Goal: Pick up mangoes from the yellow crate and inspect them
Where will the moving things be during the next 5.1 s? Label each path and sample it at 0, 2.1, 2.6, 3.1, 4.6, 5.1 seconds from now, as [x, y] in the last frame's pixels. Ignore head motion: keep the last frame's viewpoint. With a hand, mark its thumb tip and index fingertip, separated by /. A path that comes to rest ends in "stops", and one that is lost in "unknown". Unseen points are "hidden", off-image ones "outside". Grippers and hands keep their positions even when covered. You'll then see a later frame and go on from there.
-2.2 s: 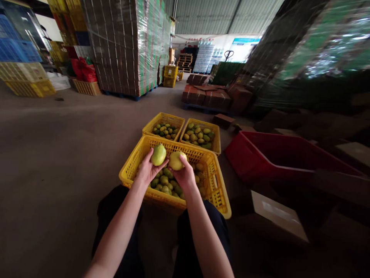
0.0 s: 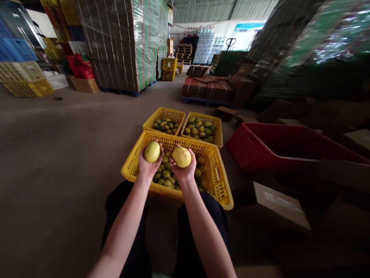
round yellow mango: [182, 158] [202, 182] hidden hidden hidden hidden
large yellow-green mango: hidden hidden hidden hidden [189, 135] [223, 166]
left hand: [148, 146]/[155, 140] [156, 158]/[155, 163] [151, 176]/[151, 183] [149, 178]/[151, 183] [148, 179]/[151, 178] [169, 170]/[169, 170]
right hand: [186, 148]/[178, 145] [205, 173]/[204, 174] unknown

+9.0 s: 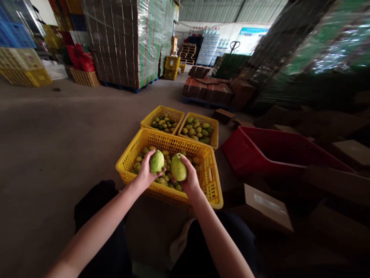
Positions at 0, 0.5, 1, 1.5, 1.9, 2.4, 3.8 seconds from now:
large yellow-green mango: [179, 167] [181, 165] [176, 163] [175, 165] [173, 165] [171, 162] [182, 162]
left hand: [155, 150]/[161, 156] [155, 150]/[160, 152] [147, 152]/[154, 151] [146, 155]/[152, 149] [147, 152]/[152, 150] [152, 149]/[154, 148] [149, 151]/[157, 147]

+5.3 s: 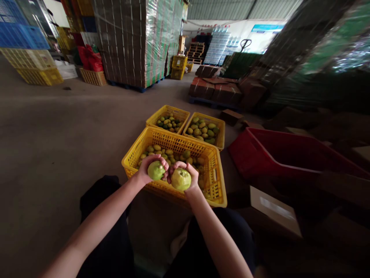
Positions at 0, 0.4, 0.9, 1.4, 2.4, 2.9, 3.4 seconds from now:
large yellow-green mango: [181, 179] [175, 160] [175, 166] [182, 162] [179, 184] [206, 136] hidden
small green mango: [156, 171] [154, 158] [154, 158] [161, 161] hidden hidden hidden
left hand: [162, 154]/[160, 161] [151, 152]/[156, 147] [153, 151]/[157, 145] [162, 156]/[169, 159] [152, 182]/[149, 179] [146, 175]/[145, 170] [145, 176]/[141, 173]
right hand: [183, 158]/[177, 166] [181, 156]/[177, 153] [181, 155]/[176, 156] [191, 154]/[187, 153] [182, 175]/[178, 178] [213, 130]/[208, 130] [193, 156]/[191, 153]

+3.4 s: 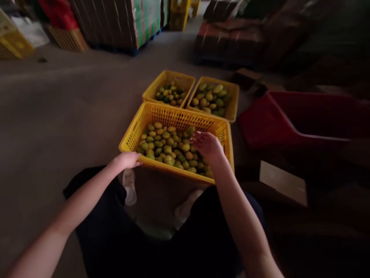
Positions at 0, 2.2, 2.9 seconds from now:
dark green mango: hidden [230, 136] [211, 133]
left hand: [145, 163]/[142, 160] [166, 152]/[159, 150] [154, 108]/[167, 110]
right hand: [200, 137]/[198, 134] [238, 124]/[229, 127] [224, 127]/[211, 128]

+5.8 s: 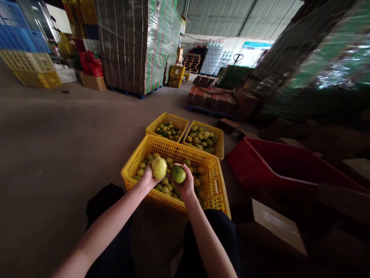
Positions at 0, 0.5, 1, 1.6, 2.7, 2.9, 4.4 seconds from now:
dark green mango: [179, 175] [178, 177] [182, 177] [186, 178] [191, 176] [194, 178] hidden
pale yellow mango: [159, 168] [163, 173] [157, 170] [159, 172] [159, 169] [158, 167] [169, 169]
left hand: [154, 161]/[159, 161] [160, 159]/[166, 162] [155, 160]/[161, 160] [156, 162]/[164, 161] [152, 162]/[161, 160] [152, 161]/[160, 158] [162, 163]/[173, 166]

